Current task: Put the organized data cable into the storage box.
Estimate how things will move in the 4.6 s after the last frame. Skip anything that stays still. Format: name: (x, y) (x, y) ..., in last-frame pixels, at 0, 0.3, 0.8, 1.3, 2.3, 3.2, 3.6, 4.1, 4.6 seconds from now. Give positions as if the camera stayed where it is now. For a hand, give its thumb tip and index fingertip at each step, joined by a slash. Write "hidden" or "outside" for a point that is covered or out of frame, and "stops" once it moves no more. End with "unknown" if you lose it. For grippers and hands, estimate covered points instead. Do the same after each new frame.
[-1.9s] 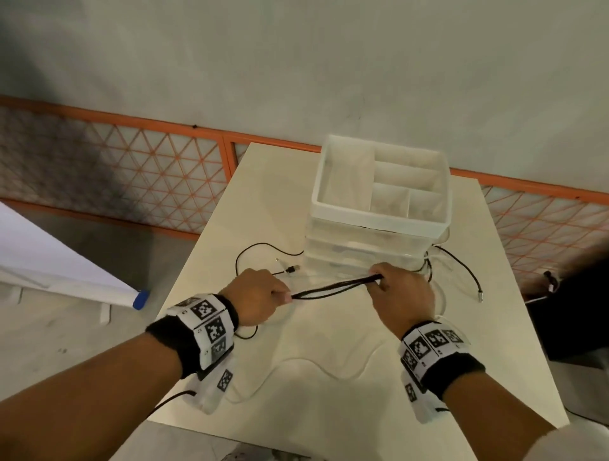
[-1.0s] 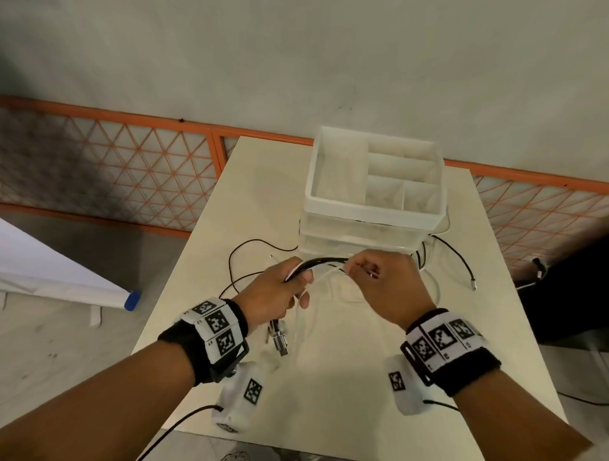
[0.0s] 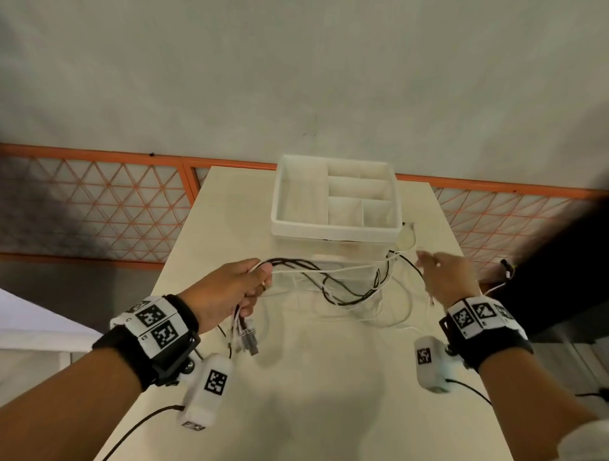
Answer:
bundle of black and white data cables: (328, 279) (329, 283) (322, 286) (313, 287) (331, 286) (310, 303) (301, 301) (300, 274) (303, 260)
left hand: (272, 265)/(269, 283) (267, 275)/(264, 291) (249, 281)/(245, 296) (240, 284)/(239, 306) (277, 254)/(277, 283) (257, 322)/(249, 332) (235, 317)/(230, 330) (263, 276)/(265, 282) (307, 260)/(305, 269)
right hand: (415, 250)/(413, 268) (442, 202)/(430, 200) (408, 195)/(436, 185) (412, 162)/(452, 151) (381, 286)/(375, 269) (271, 353)/(261, 335) (294, 360)/(287, 355) (345, 288)/(328, 271) (330, 275)/(309, 257)

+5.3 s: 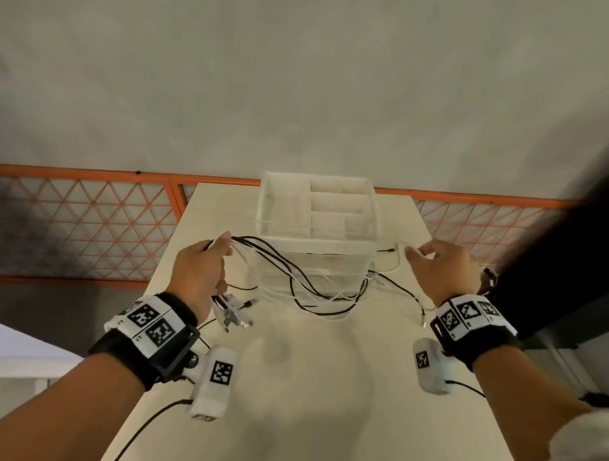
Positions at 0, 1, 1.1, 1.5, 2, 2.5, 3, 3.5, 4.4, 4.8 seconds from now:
bundle of black and white data cables: (300, 280) (303, 293) (305, 295) (306, 300) (297, 309) (282, 347) (296, 317) (294, 310) (289, 292) (303, 291)
thin black USB cable: (242, 288) (242, 288) (242, 288) (242, 288) (242, 288) (242, 288) (242, 288) (177, 325) (195, 314) (229, 311)
left hand: (228, 232)/(230, 254) (265, 262)/(243, 284) (257, 249)/(260, 281) (250, 259)/(250, 281) (265, 306)/(245, 325) (264, 346)/(275, 350) (196, 345)/(187, 331) (214, 345)/(200, 345) (302, 339)/(307, 337) (287, 328)/(274, 317)
right hand: (409, 247)/(415, 260) (392, 249)/(399, 227) (387, 287)/(388, 265) (382, 311)/(363, 297) (314, 313)/(334, 324) (268, 351)/(291, 352) (282, 314)/(294, 337) (283, 308)/(287, 331) (288, 297)/(282, 313) (300, 302)/(294, 314)

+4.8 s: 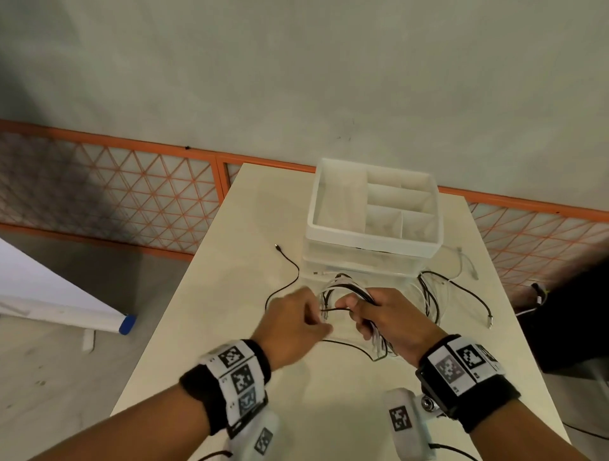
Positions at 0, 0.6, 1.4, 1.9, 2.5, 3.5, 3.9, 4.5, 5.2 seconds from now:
bundle of black and white data cables: (352, 288) (354, 299) (363, 299) (373, 294) (371, 301) (359, 296) (354, 300) (372, 310) (379, 249)
thin black USB cable: (297, 306) (339, 357) (349, 378) (346, 374) (349, 378) (345, 383) (358, 384) (338, 363) (393, 348)
left hand: (334, 324)/(321, 311) (333, 307)/(329, 322) (358, 248)/(364, 290) (371, 275)/(363, 288) (379, 264)/(360, 279) (346, 264)/(345, 279) (346, 272)/(347, 287) (339, 254)/(318, 261) (349, 168)/(335, 210)
right hand: (349, 299)/(341, 311) (362, 312)/(353, 288) (344, 301)/(333, 281) (344, 302)/(362, 276) (376, 277)/(371, 290) (350, 296)/(339, 289) (339, 302)/(342, 300) (364, 314)/(367, 324) (445, 314)/(436, 313)

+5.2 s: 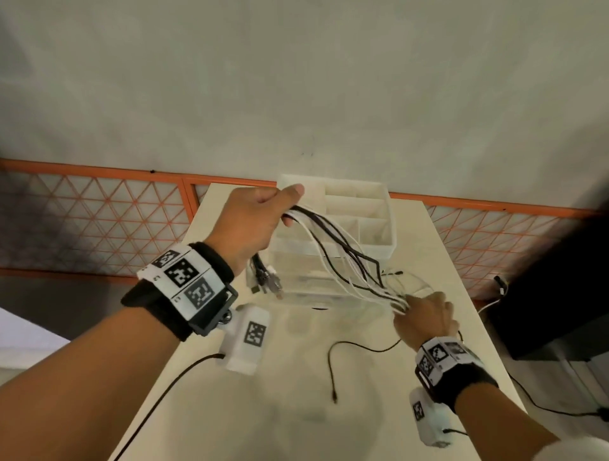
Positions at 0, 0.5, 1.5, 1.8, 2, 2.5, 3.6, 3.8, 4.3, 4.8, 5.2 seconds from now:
bundle of black and white data cables: (338, 255) (347, 257) (328, 263) (342, 263) (351, 253) (343, 232) (348, 261) (341, 281) (361, 221) (360, 224) (331, 226)
left hand: (298, 182)/(287, 222) (274, 219)/(268, 256) (311, 232)/(294, 259) (326, 228)/(310, 255) (326, 236)/(314, 257) (291, 192)/(300, 208) (260, 273)/(273, 302) (273, 274)/(287, 328) (332, 196)/(337, 234) (321, 200)/(317, 235) (303, 177)/(274, 203)
right hand: (406, 310)/(399, 311) (437, 260)/(428, 239) (328, 276)/(341, 286) (344, 294)/(348, 309) (363, 278)/(368, 269) (381, 304)/(409, 257) (427, 215)/(419, 230) (395, 219)/(393, 227) (376, 236)/(397, 243) (387, 245)/(401, 255) (368, 310)/(371, 332)

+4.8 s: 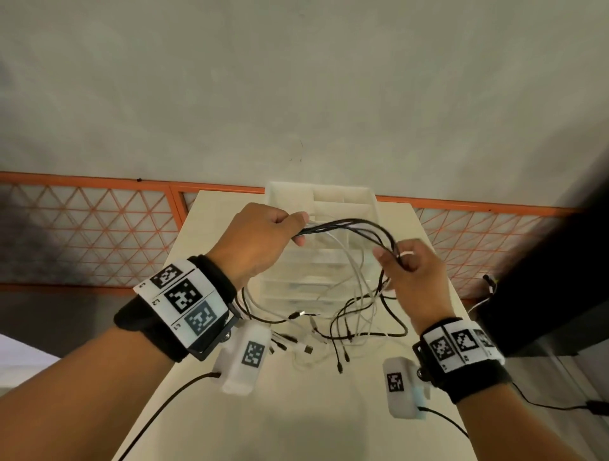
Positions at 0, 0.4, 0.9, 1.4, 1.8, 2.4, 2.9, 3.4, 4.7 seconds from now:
bundle of black and white data cables: (347, 230) (319, 233) (313, 222) (327, 245) (335, 235) (315, 222) (311, 250) (304, 252) (307, 248)
left hand: (307, 208)/(304, 243) (289, 186)/(260, 212) (284, 177)/(255, 205) (311, 211)/(308, 249) (284, 217)/(280, 252) (270, 162)/(250, 200) (264, 192)/(245, 224) (292, 192)/(269, 226) (289, 191)/(262, 223)
right hand: (375, 250)/(389, 259) (359, 315)/(363, 337) (365, 323)/(371, 301) (337, 261)/(337, 258) (382, 253)/(390, 250) (385, 328)/(387, 336) (404, 309)/(396, 310) (386, 337)/(380, 310) (424, 310)/(412, 302)

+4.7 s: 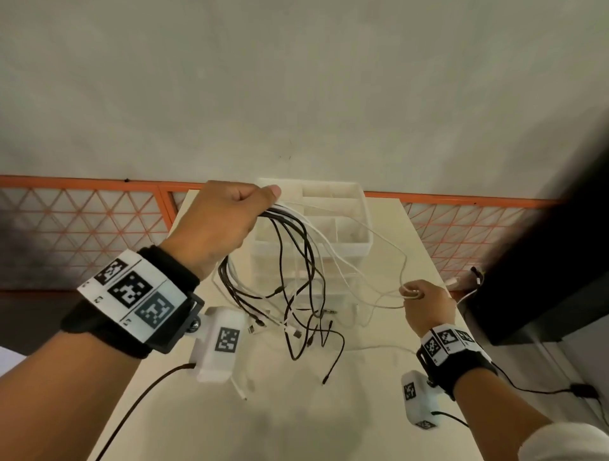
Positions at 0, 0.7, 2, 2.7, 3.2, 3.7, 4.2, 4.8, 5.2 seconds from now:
bundle of black and white data cables: (297, 242) (324, 254) (326, 303) (325, 281) (307, 288) (307, 288) stops
left hand: (277, 185)/(251, 216) (331, 220)/(320, 232) (274, 264)/(259, 307) (318, 274)/(308, 295) (301, 296)/(305, 307) (285, 240)/(308, 279) (277, 237)/(296, 269) (287, 241)/(297, 274) (293, 263)/(298, 276)
right hand: (413, 300)/(400, 293) (315, 253)/(328, 262) (382, 330)/(386, 329) (308, 287)/(300, 282) (306, 296)/(279, 280) (298, 289)/(282, 263) (295, 286)/(299, 284) (292, 292)/(296, 287) (289, 291)/(300, 278)

